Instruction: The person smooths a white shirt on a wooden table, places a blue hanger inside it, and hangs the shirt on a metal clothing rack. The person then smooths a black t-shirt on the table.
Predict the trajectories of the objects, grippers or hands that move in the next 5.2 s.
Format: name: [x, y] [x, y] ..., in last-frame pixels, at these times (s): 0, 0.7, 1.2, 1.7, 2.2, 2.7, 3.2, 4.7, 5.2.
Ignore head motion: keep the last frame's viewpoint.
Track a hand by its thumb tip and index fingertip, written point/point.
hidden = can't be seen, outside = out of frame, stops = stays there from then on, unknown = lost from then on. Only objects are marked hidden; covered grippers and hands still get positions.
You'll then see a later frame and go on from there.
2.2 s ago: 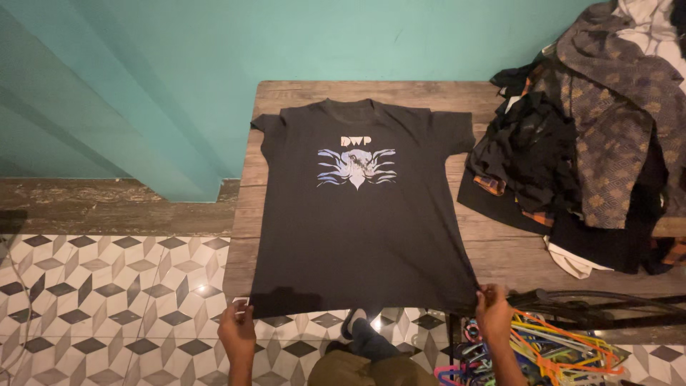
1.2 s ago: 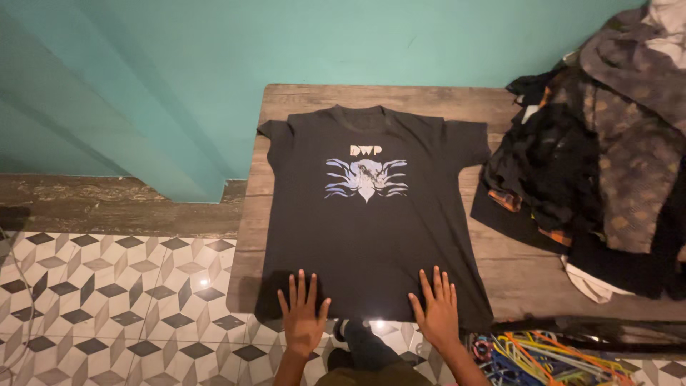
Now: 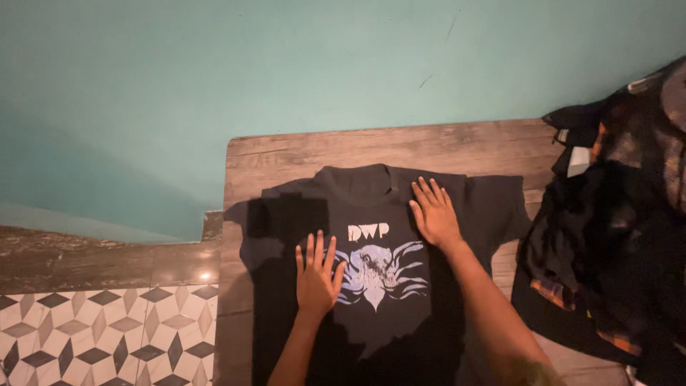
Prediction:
black printed t-shirt: [375, 318] [379, 312] [375, 306] [376, 302] [376, 305] [374, 307] [374, 312] [362, 314] [362, 307]
left hand: [344, 263]/[332, 237] [323, 194]/[314, 180] [321, 176]/[312, 171] [323, 181]/[303, 171] [325, 203]/[307, 181] [261, 241]/[234, 230] [242, 248]/[237, 237] [246, 221]/[237, 202] [241, 222]/[219, 202]
right hand: [412, 204]/[415, 184] [396, 165]/[400, 161] [395, 158]/[407, 161] [397, 163]/[406, 159] [368, 206]/[380, 176] [347, 224]/[357, 196] [305, 266]/[312, 236] [302, 266]/[308, 236] [277, 226]/[279, 204]

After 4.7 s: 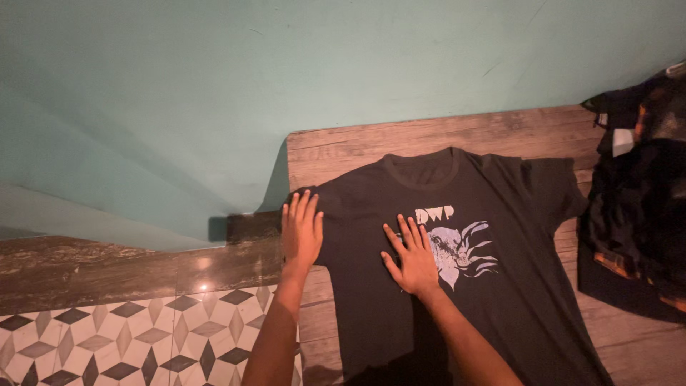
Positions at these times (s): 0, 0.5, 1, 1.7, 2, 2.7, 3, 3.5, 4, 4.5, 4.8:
black printed t-shirt: [452, 296] [453, 289] [455, 288] [457, 294] [457, 299] [458, 300] [457, 308] [461, 308] [461, 300] [460, 290] [457, 287]
left hand: [320, 212]/[311, 194] [314, 214]/[291, 195] [303, 222]/[287, 214] [290, 237]/[287, 237] [291, 248]/[279, 242] [390, 322]/[371, 289] [383, 328]/[366, 294] [457, 296]/[436, 272] [501, 245]/[482, 215] [509, 225]/[492, 196] [509, 223]/[492, 195]
right hand: [383, 254]/[386, 224] [357, 216]/[358, 194] [337, 205]/[340, 177] [344, 233]/[350, 201] [368, 322]/[371, 287] [464, 338]/[478, 310] [487, 331]/[500, 302] [508, 298]/[515, 269] [516, 241]/[519, 218] [517, 168]/[521, 154] [518, 153]/[520, 150]

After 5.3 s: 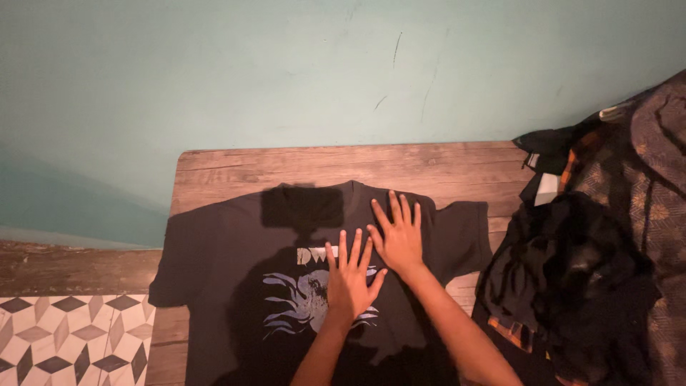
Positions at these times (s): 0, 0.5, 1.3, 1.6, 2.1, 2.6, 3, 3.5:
black printed t-shirt: [317, 333] [317, 333] [316, 335] [314, 336] [317, 344] [319, 357] [313, 378] outside
left hand: [384, 270]/[368, 236] [384, 271]/[368, 237] [382, 272]/[366, 237] [381, 272]/[365, 237] [349, 304]/[338, 275] outside outside outside
right hand: [372, 225]/[378, 199] [423, 221]/[434, 199] [393, 227]/[407, 199] [392, 226]/[407, 198] [377, 251]/[390, 225] outside/[375, 374] outside outside

